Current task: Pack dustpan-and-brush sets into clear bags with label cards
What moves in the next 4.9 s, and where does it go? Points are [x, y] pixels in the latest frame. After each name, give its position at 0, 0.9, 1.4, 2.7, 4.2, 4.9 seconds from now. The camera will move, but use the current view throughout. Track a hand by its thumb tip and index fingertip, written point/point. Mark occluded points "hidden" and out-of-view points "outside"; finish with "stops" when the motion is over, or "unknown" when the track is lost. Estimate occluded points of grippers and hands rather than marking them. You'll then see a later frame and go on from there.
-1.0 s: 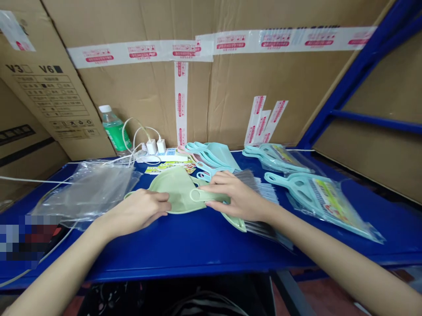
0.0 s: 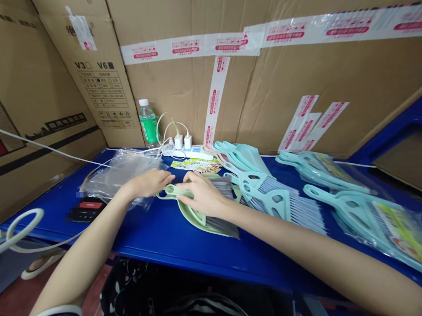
green dustpan: [206, 219] [199, 214] [201, 222] [196, 232] [192, 226] [193, 229]
green brush with grey bristles: [208, 202] [204, 208] [203, 216] [197, 225] [194, 219] [195, 221]
light blue brush: [288, 207] [299, 234] [311, 232] [307, 210] stops
left hand: [175, 177]/[166, 190] [196, 192]/[187, 194] [196, 203]/[194, 202] [189, 214]/[189, 206] [187, 187]/[185, 190] [201, 170]/[205, 166]
right hand: [176, 198]/[175, 194] [237, 199]/[225, 177] [251, 211]/[233, 176] [215, 245]/[201, 209] [239, 194]/[229, 189] [240, 197]/[228, 193]

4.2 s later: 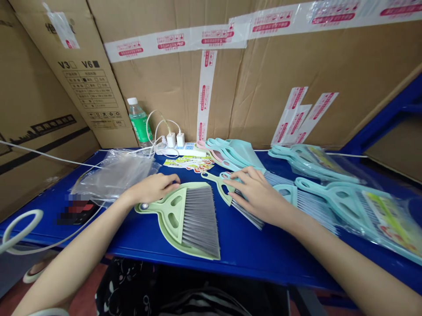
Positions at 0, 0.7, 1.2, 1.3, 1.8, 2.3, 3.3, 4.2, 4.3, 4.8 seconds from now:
colourful label card: hidden [198, 161] [199, 162] [199, 162] [198, 162] [203, 197] [196, 220] [199, 220] stops
left hand: [178, 185]/[177, 188] [193, 167]/[197, 163] [190, 167]/[194, 168] [188, 167]/[192, 169] [189, 166]/[192, 169] [193, 179]/[194, 189] [193, 197]/[198, 205] [197, 200]/[198, 189] [196, 198]/[197, 187] [186, 187]/[186, 190]
right hand: [229, 190]/[220, 185] [229, 192]/[219, 190] [230, 193]/[220, 190] [230, 194]/[220, 190] [230, 194]/[221, 189] [230, 193]/[220, 187] [210, 213]/[203, 191] [209, 235]/[202, 199] [210, 234]/[201, 199] [198, 251]/[192, 203]

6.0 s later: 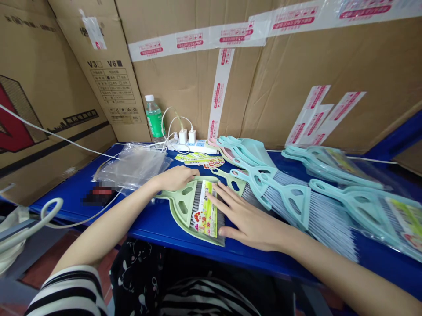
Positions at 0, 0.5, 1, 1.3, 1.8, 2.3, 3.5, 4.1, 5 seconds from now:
green dustpan: [193, 212] [198, 207] [206, 210] [209, 207] [210, 205] [210, 202] [215, 193] [213, 195] [213, 196]
green brush with grey bristles: [193, 205] [198, 202] [206, 206] [207, 204] [209, 202] [210, 198] [215, 189] [213, 190] [213, 191]
colourful label card: [206, 209] [212, 204] [223, 210] [224, 207] [226, 205] [225, 201] [228, 193] [224, 194] [224, 195]
clear plastic bag: hidden hidden [133, 164] [130, 166] [131, 168] hidden [155, 184] [169, 194] [179, 189]
left hand: [193, 178]/[196, 183] [195, 172]/[200, 177] [193, 171]/[193, 174] [163, 167]/[159, 159] [170, 164]/[165, 167] unknown
right hand: [213, 232]/[204, 194] [223, 197]/[212, 175] [219, 202]/[208, 190] [220, 201]/[209, 187] [223, 197]/[211, 185] [224, 193]/[213, 181] [228, 186]/[221, 171] [226, 189]/[218, 175] [225, 190]/[217, 178]

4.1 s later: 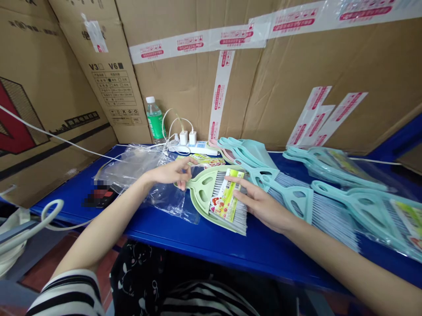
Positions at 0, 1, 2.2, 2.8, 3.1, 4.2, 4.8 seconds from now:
green dustpan: [214, 197] [214, 197] [207, 195] [193, 192] [193, 193] [196, 197] [196, 196]
green brush with grey bristles: [214, 192] [214, 193] [207, 191] [193, 189] [194, 189] [198, 192] [197, 192]
colourful label card: [226, 196] [226, 197] [218, 196] [203, 192] [203, 193] [206, 198] [206, 197]
clear plastic bag: [170, 196] [179, 191] [189, 198] [197, 200] [198, 200] [202, 205] [203, 204]
right hand: [227, 191]/[219, 176] [227, 192]/[218, 180] [225, 190]/[215, 179] [224, 195]/[216, 183] [225, 197]/[216, 184] [231, 201]/[218, 197] [226, 206]/[215, 196]

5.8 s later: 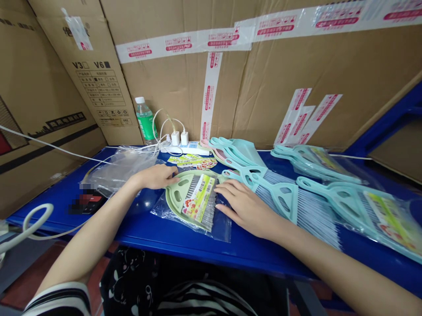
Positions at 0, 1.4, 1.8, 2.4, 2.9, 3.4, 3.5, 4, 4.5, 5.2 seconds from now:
green dustpan: [188, 197] [186, 203] [183, 209] [186, 208] [189, 204] [197, 190] stops
green brush with grey bristles: [189, 193] [187, 198] [183, 204] [186, 203] [189, 200] [197, 188] stops
colourful label card: [198, 197] [195, 206] [186, 216] [188, 216] [189, 212] [195, 199] [195, 199] [202, 199] stops
clear plastic bag: [194, 205] [193, 212] [190, 224] [191, 223] [191, 219] [197, 205] [197, 204] [198, 206] [200, 206] [200, 198]
left hand: [179, 180]/[174, 182] [181, 180]/[178, 180] [183, 182]/[186, 183] [185, 173]/[187, 169] [183, 172]/[182, 163] [190, 174]/[196, 164] [190, 173]/[195, 164] [190, 220]/[191, 213] [173, 258]/[183, 233] [178, 222]/[194, 223]
right hand: [216, 204]/[209, 196] [233, 192]/[215, 194] [234, 198]/[214, 200] [225, 208]/[209, 209] [228, 236]/[215, 213] [231, 239]/[220, 206] [232, 238]/[219, 205] [230, 245]/[224, 226] [240, 221]/[236, 233] [232, 211]/[232, 218]

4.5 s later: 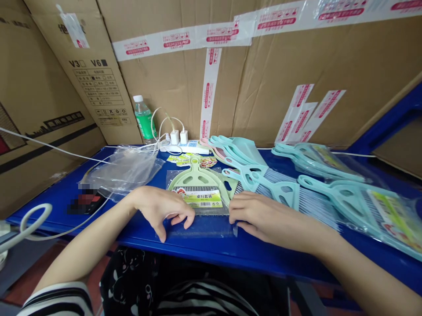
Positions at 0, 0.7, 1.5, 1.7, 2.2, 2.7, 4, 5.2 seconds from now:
clear plastic bag: [198, 205] [199, 198] [199, 195] stops
left hand: [171, 259]/[182, 233] [177, 222]/[193, 223] [188, 217]/[185, 214] [187, 212]/[182, 212] [180, 201]/[179, 205] [176, 199]/[175, 201] [179, 195]/[179, 201] [188, 206]/[183, 204]
right hand: [240, 221]/[236, 233] [231, 210]/[232, 218] [218, 204]/[223, 215] [218, 202]/[222, 212] [219, 201]/[216, 205] [221, 199]/[215, 201] [214, 208]/[210, 209] [219, 209]/[202, 211]

